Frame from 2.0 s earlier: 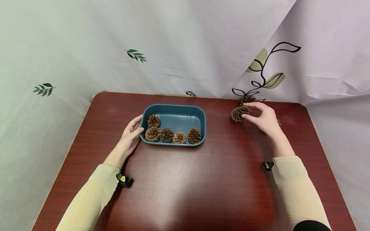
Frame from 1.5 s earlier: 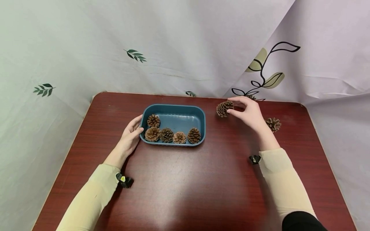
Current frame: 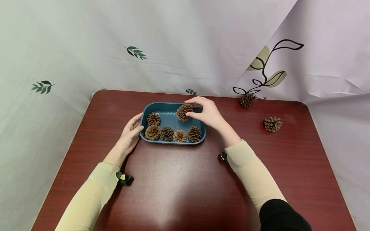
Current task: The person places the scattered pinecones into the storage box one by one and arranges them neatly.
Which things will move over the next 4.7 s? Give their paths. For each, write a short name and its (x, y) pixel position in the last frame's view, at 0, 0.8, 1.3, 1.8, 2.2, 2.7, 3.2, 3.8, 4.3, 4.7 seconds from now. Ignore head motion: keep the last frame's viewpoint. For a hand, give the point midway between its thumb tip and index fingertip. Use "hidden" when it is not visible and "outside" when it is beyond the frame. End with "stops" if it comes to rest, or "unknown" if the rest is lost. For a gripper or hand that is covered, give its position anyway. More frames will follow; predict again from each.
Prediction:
brown pinecone: (184, 112) (169, 116) (167, 117) stops
right hand: (183, 108) (165, 112) (163, 113) (162, 115) (162, 115) (163, 114) (169, 112) (187, 111) (204, 112) (216, 112)

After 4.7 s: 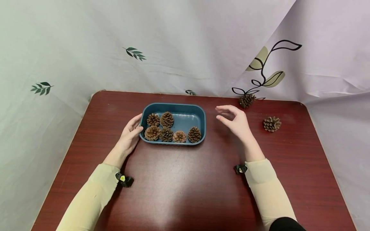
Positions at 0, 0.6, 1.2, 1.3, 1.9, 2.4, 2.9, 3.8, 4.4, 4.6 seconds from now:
right hand: (216, 112) (229, 113) (239, 116) (241, 116) (252, 119) (262, 119) (270, 119) (275, 120) stops

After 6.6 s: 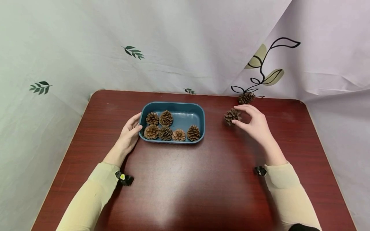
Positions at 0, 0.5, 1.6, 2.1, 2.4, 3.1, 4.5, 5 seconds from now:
brown pinecone: (232, 117) (219, 114) (189, 114) (183, 117) (181, 118) (180, 119) (180, 121) (180, 123)
right hand: (233, 114) (218, 111) (185, 111) (177, 115) (175, 116) (175, 117) (176, 118) (184, 112)

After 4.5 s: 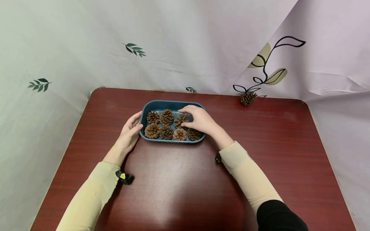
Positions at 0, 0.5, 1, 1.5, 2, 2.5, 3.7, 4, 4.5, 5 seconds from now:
right hand: (177, 118) (186, 112) (200, 108) (214, 107) (228, 107) (236, 107) (255, 104) (256, 103) (254, 101) (252, 99)

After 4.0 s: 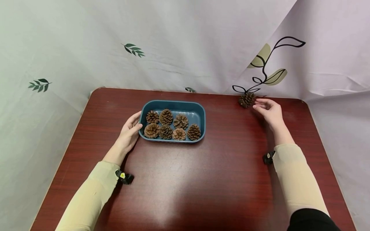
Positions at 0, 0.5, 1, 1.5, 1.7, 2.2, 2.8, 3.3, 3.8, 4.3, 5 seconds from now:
brown pinecone: (247, 99) (247, 99) (246, 99) (245, 99) (245, 100) (245, 101) (243, 101) (236, 102) (227, 102) (217, 103) (202, 108)
right hand: (255, 103) (253, 101) (251, 98) (249, 96) (249, 96) (250, 97) (247, 97) (239, 98) (229, 99) (219, 101) (203, 105)

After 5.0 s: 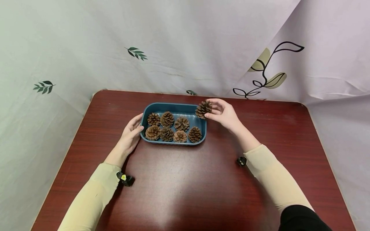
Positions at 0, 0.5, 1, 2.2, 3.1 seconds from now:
brown pinecone: (204, 110) (198, 114) (196, 117) (195, 120) (194, 121)
right hand: (204, 108) (196, 112) (192, 116) (190, 120) (190, 121)

